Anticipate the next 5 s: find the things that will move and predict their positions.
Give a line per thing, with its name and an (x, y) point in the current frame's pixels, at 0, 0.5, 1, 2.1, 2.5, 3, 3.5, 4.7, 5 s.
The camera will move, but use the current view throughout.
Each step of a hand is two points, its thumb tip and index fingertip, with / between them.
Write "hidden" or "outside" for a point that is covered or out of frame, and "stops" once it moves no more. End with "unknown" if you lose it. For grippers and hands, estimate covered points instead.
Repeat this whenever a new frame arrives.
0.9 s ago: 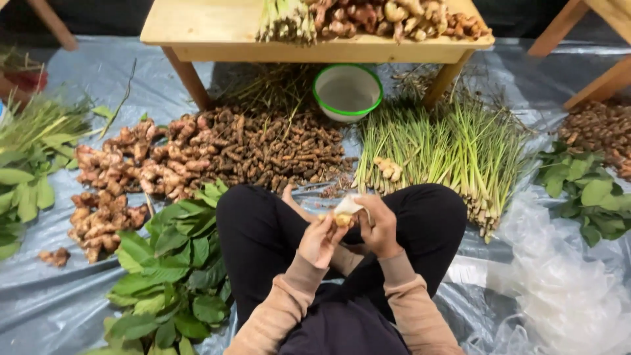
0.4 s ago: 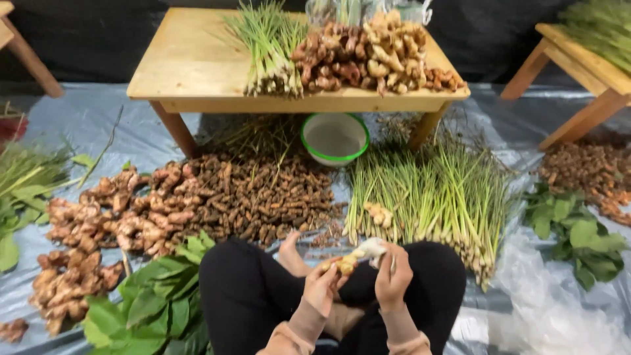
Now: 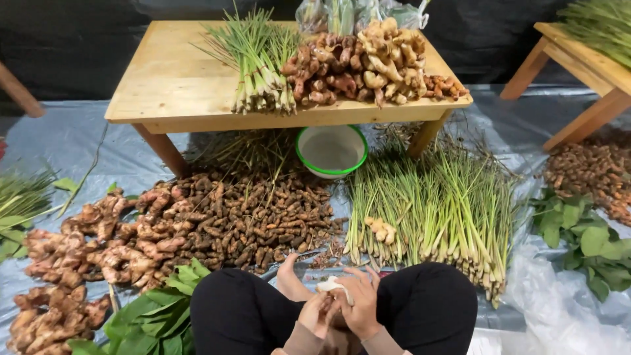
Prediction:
small pale ginger piece: (345, 266) (345, 214) (349, 212) (330, 224) (332, 231) (326, 227) (334, 231) (343, 236) (344, 241)
white wiping cloth: (333, 286) (414, 217) (391, 189) (368, 216) (344, 219) (352, 224) (376, 218) (373, 226) (365, 231)
left hand: (323, 297)/(330, 294) (337, 222)/(338, 211) (342, 219)/(345, 206) (330, 230)/(330, 221) (340, 232)/(339, 222) (335, 231)/(334, 223) (332, 232)/(332, 223) (353, 239)/(341, 236) (358, 245)/(341, 239)
right hand: (336, 291)/(335, 284) (445, 216)/(424, 210) (397, 183)/(389, 181) (373, 207)/(361, 203) (350, 216)/(337, 213) (361, 216)/(351, 212) (377, 211)/(371, 207) (367, 222)/(358, 215) (345, 227)/(350, 226)

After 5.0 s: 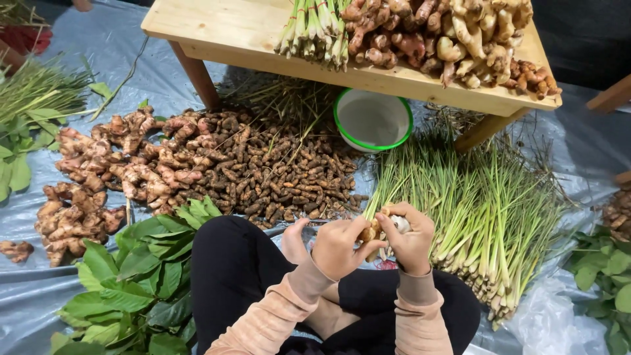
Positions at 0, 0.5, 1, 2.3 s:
small pale ginger piece: (371, 230) (372, 230) (377, 231) (435, 190)
white wiping cloth: (398, 224) (410, 229) (411, 231) (448, 226)
left hand: (387, 240)/(368, 227) (383, 247)/(367, 230) (391, 248)/(373, 228) (361, 257)/(359, 230)
right hand: (376, 213)/(381, 213) (391, 221)/(392, 214) (391, 215)/(391, 218) (437, 208)/(448, 202)

